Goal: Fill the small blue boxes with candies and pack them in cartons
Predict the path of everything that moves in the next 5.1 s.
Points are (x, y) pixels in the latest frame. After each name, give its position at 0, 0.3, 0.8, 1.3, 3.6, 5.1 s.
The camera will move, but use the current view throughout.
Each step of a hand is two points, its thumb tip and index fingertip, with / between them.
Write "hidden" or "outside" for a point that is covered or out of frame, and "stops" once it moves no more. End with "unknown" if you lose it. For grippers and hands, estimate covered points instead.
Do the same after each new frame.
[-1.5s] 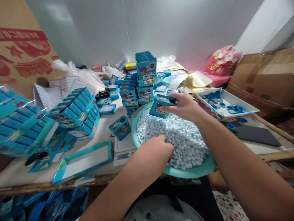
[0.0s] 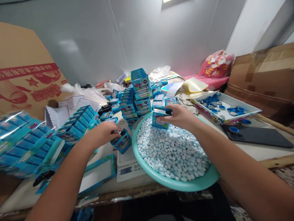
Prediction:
left hand: (121, 134)/(123, 133) (123, 132)/(125, 129) (117, 129)/(120, 124) (153, 153)/(156, 147) (113, 137)/(117, 137) (121, 131)/(125, 122)

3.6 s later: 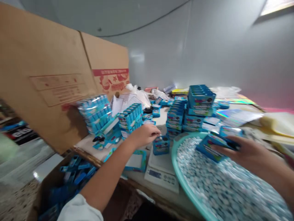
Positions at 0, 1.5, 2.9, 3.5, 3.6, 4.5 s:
left hand: (159, 136)/(162, 137) (170, 135)/(176, 128) (196, 175)/(196, 175) (190, 151)/(192, 156) (180, 140)/(181, 142) (169, 134)/(168, 136)

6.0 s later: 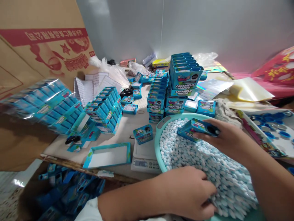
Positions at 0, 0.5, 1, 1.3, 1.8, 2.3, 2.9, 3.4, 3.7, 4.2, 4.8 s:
left hand: (220, 211)/(206, 198) (214, 203)/(202, 196) (194, 174)/(194, 170) (151, 129)/(153, 128) (148, 128)/(150, 126) (140, 131)/(141, 131) (130, 123)/(133, 123) (127, 121)/(130, 119) (133, 122)/(137, 119) (144, 122)/(149, 120) (149, 127)/(151, 125)

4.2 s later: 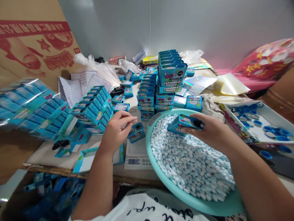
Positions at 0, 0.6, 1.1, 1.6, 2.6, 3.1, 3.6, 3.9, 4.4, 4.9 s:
small blue candy box: (136, 133) (136, 133) (136, 133) (136, 133) (136, 133) (136, 133) (136, 133) (136, 133) (136, 132) (78, 151)
left hand: (134, 121)/(138, 119) (139, 125)/(141, 123) (148, 135)/(150, 133) (162, 146)/(161, 149) (138, 124)/(137, 124) (139, 123)/(139, 123) (136, 120)/(137, 116) (135, 121)/(136, 117) (141, 131)/(138, 119) (83, 143)/(73, 140)

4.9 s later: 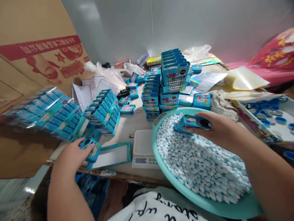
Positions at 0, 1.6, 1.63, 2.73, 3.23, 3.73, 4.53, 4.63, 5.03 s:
small blue candy box: (191, 125) (138, 127) (139, 127) (177, 125) (179, 125) (180, 128) (183, 129) stops
handful of blue and white candies: hidden hidden hidden hidden (218, 123) (198, 116) (202, 119) (199, 120) (196, 119)
left hand: (94, 142)/(86, 139) (96, 151)/(76, 152) (95, 151)/(70, 154) (185, 130)/(181, 118) (185, 132)/(181, 120) (187, 136)/(183, 123) (188, 135)/(185, 125) (188, 135)/(185, 124) (187, 134)/(184, 122)
right hand: (187, 127)/(192, 123) (139, 135)/(138, 123) (141, 134)/(140, 122) (179, 157)/(175, 144) (207, 117)/(206, 122) (200, 101)/(203, 107) (204, 106)/(204, 110) (201, 107)/(203, 110) (201, 107)/(198, 117)

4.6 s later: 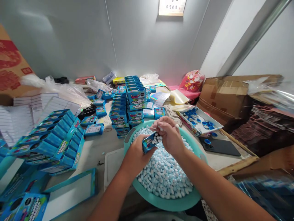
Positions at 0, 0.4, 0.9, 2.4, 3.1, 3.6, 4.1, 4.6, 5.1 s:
small blue candy box: (150, 142) (151, 142) (150, 142) (148, 140) (151, 143) (153, 145) (149, 141) (109, 151) (112, 162)
handful of blue and white candies: hidden hidden hidden (170, 144) (160, 134) hidden hidden hidden hidden
left hand: (155, 146)/(151, 137) (154, 146)/(150, 136) (155, 147)/(151, 137) (152, 144)/(147, 135) (156, 148)/(153, 137) (157, 149)/(155, 139) (153, 144)/(148, 136) (117, 150)/(103, 145) (100, 159)/(92, 152)
right hand: (158, 122)/(160, 124) (158, 122)/(158, 131) (156, 137)/(154, 142) (161, 142)/(160, 144) (161, 123)/(159, 128) (163, 145)/(159, 141) (163, 146)/(160, 142) (159, 151)/(155, 145) (158, 168)/(153, 157)

